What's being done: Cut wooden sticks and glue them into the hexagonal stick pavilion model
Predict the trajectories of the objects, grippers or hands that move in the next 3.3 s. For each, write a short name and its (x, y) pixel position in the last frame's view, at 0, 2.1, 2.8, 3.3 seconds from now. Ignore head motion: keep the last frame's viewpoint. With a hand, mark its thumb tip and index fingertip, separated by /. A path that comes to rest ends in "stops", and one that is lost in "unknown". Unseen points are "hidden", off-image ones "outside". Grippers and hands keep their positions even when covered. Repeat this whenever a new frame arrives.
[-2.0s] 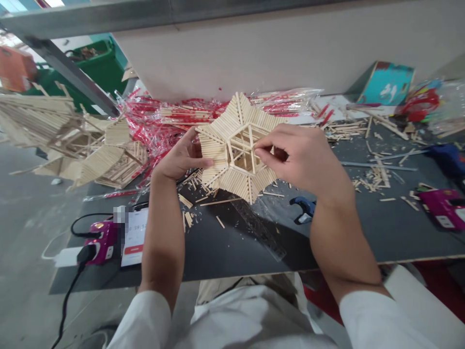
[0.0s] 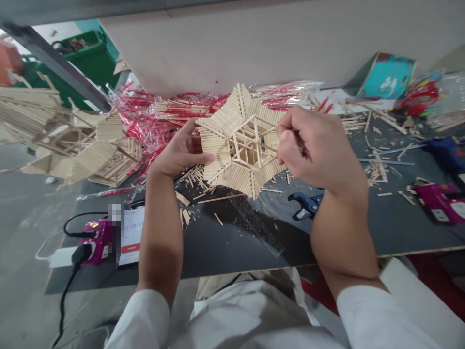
left hand: (215, 163)/(213, 126) (203, 150)/(198, 146) (198, 144)/(194, 155) (218, 149)/(218, 157)
right hand: (278, 134)/(274, 144) (382, 92)/(364, 87) (387, 79)/(374, 68) (374, 84)/(369, 65)

